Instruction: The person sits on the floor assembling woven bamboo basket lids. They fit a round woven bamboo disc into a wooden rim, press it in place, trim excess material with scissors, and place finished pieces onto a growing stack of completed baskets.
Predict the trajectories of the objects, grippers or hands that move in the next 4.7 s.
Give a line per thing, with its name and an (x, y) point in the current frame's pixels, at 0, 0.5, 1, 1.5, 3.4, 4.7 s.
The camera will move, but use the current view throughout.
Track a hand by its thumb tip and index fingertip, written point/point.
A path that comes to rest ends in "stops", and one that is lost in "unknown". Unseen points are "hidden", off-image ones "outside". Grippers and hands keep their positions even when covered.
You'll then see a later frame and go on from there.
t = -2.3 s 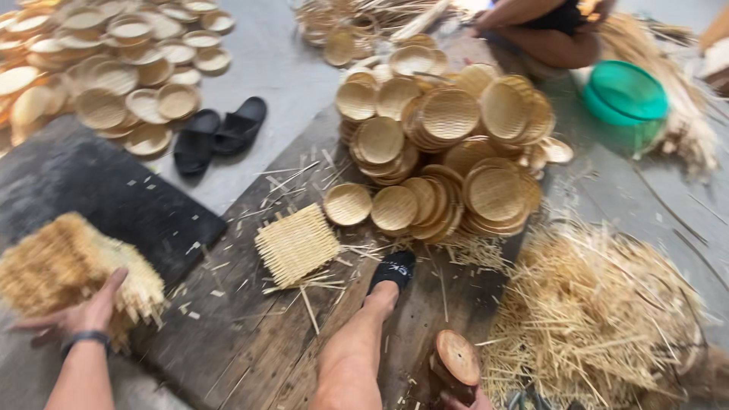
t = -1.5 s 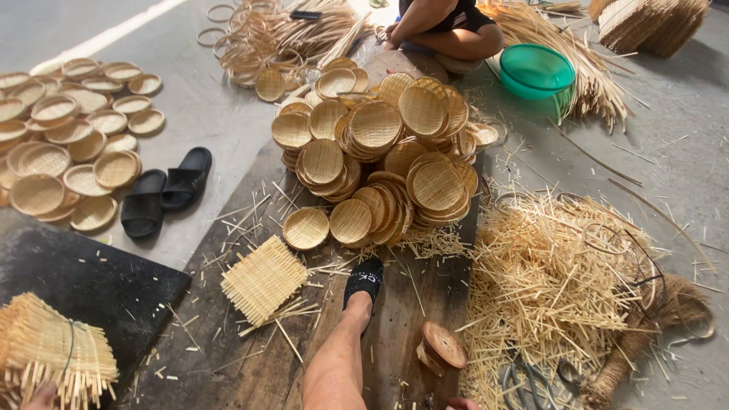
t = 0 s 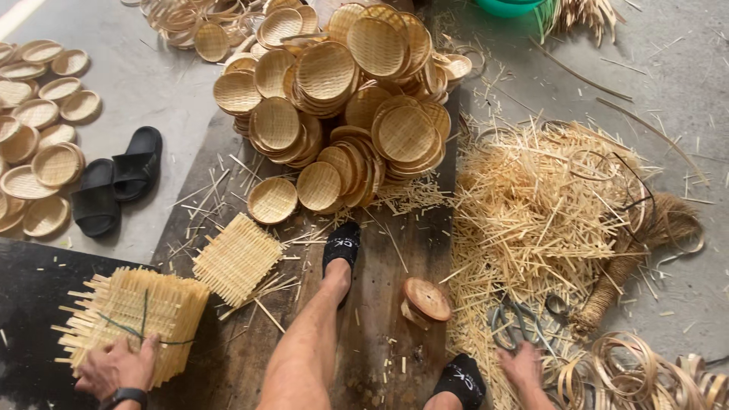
stack of woven bamboo squares: (137, 323) (140, 312) (127, 312) (131, 305) (153, 321) (153, 321)
metal scissors: (515, 322) (511, 313) (499, 326) (465, 256) (526, 355) (502, 335)
green tie string: (141, 330) (142, 308) (138, 317) (144, 301) hidden hidden
left hand: (357, 278)/(345, 271) (175, 311)/(159, 315) (150, 317)/(142, 324) (151, 304)/(153, 313) (560, 215)/(559, 187) (234, 226)/(234, 216)
right hand: (497, 343)/(523, 336) (484, 325)/(512, 310) (486, 318)/(511, 316) (452, 291)/(474, 289) (498, 346)/(518, 364) (456, 317)/(447, 326)

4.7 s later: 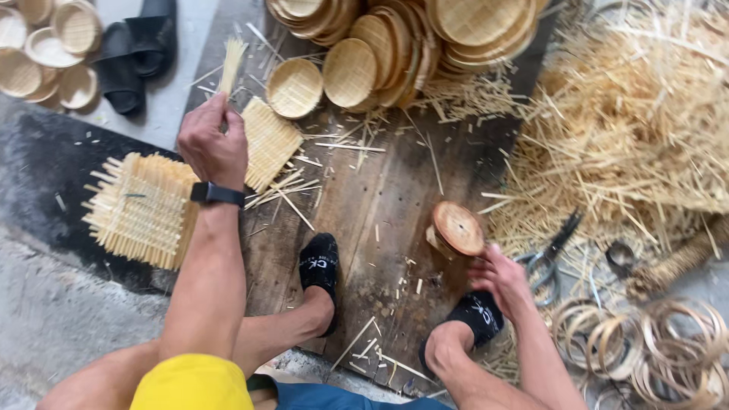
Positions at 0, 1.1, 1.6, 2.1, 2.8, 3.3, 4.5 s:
woven bamboo mat: (231, 68) (434, 223) (400, 240) (420, 246) stops
bamboo rim ring: hidden hidden hidden (591, 384) (512, 315) (490, 301) (434, 228)
left hand: (231, 110)/(230, 97) (409, 216)/(402, 210) (372, 233)/(360, 221) (383, 202)/(363, 181) (496, 238)/(496, 236) (456, 221)/(456, 231) (397, 176)/(397, 199)
right hand: (492, 247)/(478, 253) (462, 234)/(470, 226) (476, 264)/(483, 258) (616, 377)/(617, 367) (535, 282)/(543, 252) (472, 240)/(481, 232) (513, 213)/(475, 227)

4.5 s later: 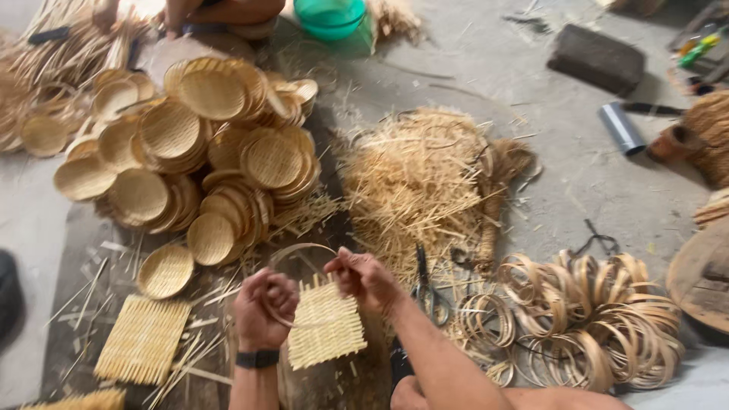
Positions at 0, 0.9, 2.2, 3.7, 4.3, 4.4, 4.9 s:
woven bamboo mat: (323, 322) (323, 322) (323, 322) (327, 315) (324, 321) (325, 321) (340, 327)
bamboo rim ring: (305, 285) (319, 310) (323, 324) (328, 323) (326, 326) (327, 326) (331, 316)
left hand: (266, 267)/(272, 280) (284, 295)/(284, 303) (295, 324)/(291, 320) (317, 293)/(318, 292) (317, 293)/(318, 299) (318, 294)/(318, 296) (329, 346)/(330, 342)
right hand: (341, 248)/(328, 269) (343, 297)/(346, 290) (343, 310)/(347, 304) (321, 343)/(329, 356) (327, 298)/(341, 309) (329, 296)/(344, 306) (429, 307)/(439, 297)

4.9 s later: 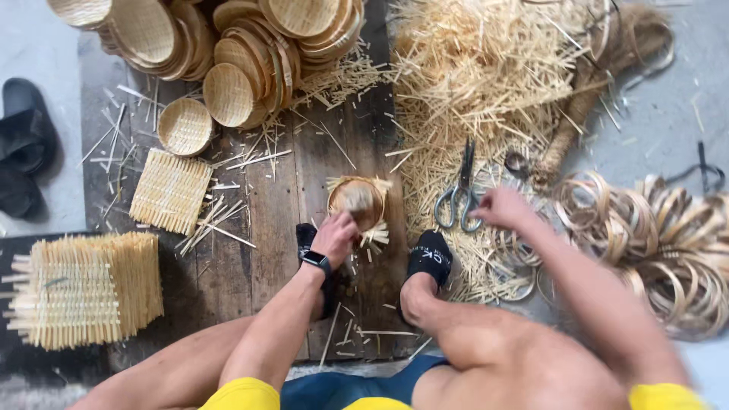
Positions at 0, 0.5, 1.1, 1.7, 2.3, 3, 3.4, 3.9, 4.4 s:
round wooden mold with handle: (357, 203) (363, 192) (378, 198) (374, 196) (375, 196) (373, 197) (371, 197) stops
metal scissors: (461, 196) (467, 189) (427, 200) (427, 196) (423, 191) (425, 194) (423, 194) (419, 187) (412, 187)
woven bamboo mat: (364, 216) (367, 186) (378, 193) (368, 191) stops
bamboo rim ring: (357, 203) (363, 191) (378, 196) (373, 195) (375, 195) (373, 197) (371, 197) stops
left hand: (351, 232)/(353, 228) (376, 211)/(362, 173) (389, 217)/(369, 183) (388, 216)/(368, 183) (383, 214)/(367, 187) (374, 218)/(368, 184) (371, 219)/(370, 184) (377, 215)/(377, 183) (381, 210)/(381, 182)
right hand: (468, 212)/(481, 203) (446, 205)/(452, 203) (439, 205)/(451, 198) (439, 196)/(453, 192) (430, 202)/(446, 186) (430, 208)/(452, 190) (440, 198)/(448, 192) (431, 197)/(445, 185) (425, 200)/(441, 184)

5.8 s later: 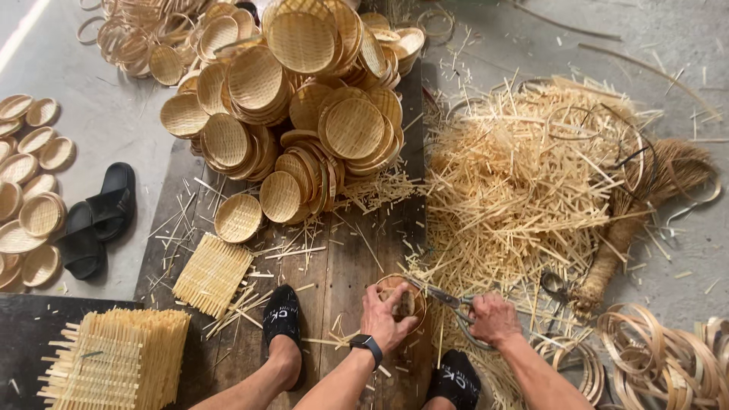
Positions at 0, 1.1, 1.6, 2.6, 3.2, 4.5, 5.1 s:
round wooden mold with handle: (398, 302) (398, 311) (410, 331) (403, 319) (399, 320) (433, 323) (432, 318)
metal scissors: (451, 303) (479, 301) (496, 296) stops
woven bamboo mat: (398, 302) (399, 310) (411, 329) (402, 322) (398, 324) (367, 307) (299, 16)
bamboo rim ring: (398, 302) (399, 310) (411, 329) (402, 322) (398, 324) (367, 307) (299, 16)
left hand: (410, 321)/(404, 287) (402, 310)/(382, 272) (416, 297)/(418, 293) (386, 316)/(389, 318) (389, 330)/(392, 330) (358, 261)/(359, 286) (357, 215)/(362, 227)
right hand: (472, 308)/(479, 308) (480, 315)/(501, 317) (428, 310)/(422, 306) (426, 321)/(421, 327) (420, 328)/(424, 330) (444, 328)/(433, 317) (440, 322)/(431, 311)

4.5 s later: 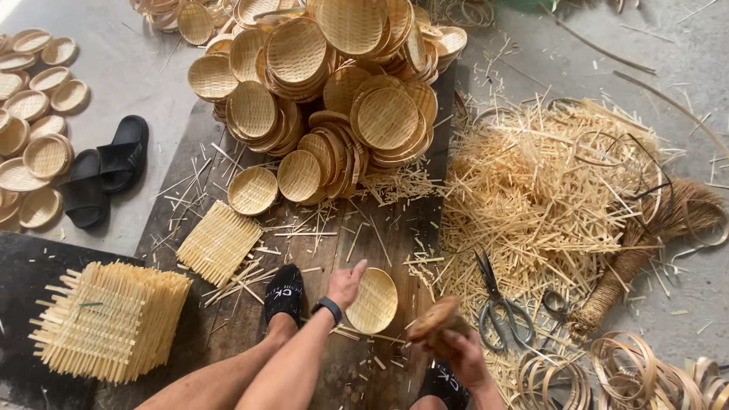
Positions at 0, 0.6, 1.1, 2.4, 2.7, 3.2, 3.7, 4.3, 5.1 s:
round wooden mold with handle: (435, 326) (432, 321) (393, 308) (391, 295) (391, 295) hidden hidden hidden hidden
woven bamboo mat: (371, 301) (354, 0) (354, 0) (354, 0) (354, 0) (354, 0) (354, 0) (354, 0) hidden
bamboo rim ring: (371, 301) (354, 0) (354, 0) (354, 0) (354, 0) (354, 0) (354, 0) (354, 0) hidden
woven bamboo mat: hidden hidden hidden (68, 287) (173, 206) (389, 301) (385, 300) (386, 300) (387, 306)
woven bamboo mat: hidden hidden hidden hidden hidden (382, 296) (228, 274) (238, 289) (238, 289)
left hand: (367, 255)/(363, 279) (378, 209)/(379, 221) (364, 286)/(362, 268) (82, 281)/(72, 290) (163, 215)/(160, 221) (380, 302)/(382, 298) (309, 278)/(289, 249) (365, 298)/(361, 288) (365, 303)/(349, 280)
right hand: (446, 332)/(436, 320) (440, 326)/(431, 314) (406, 306)/(408, 301) (423, 319)/(420, 320) (439, 308)/(430, 309) (422, 310)/(412, 291) (413, 309)/(417, 304) (410, 308)/(416, 305) (410, 318)/(414, 313)

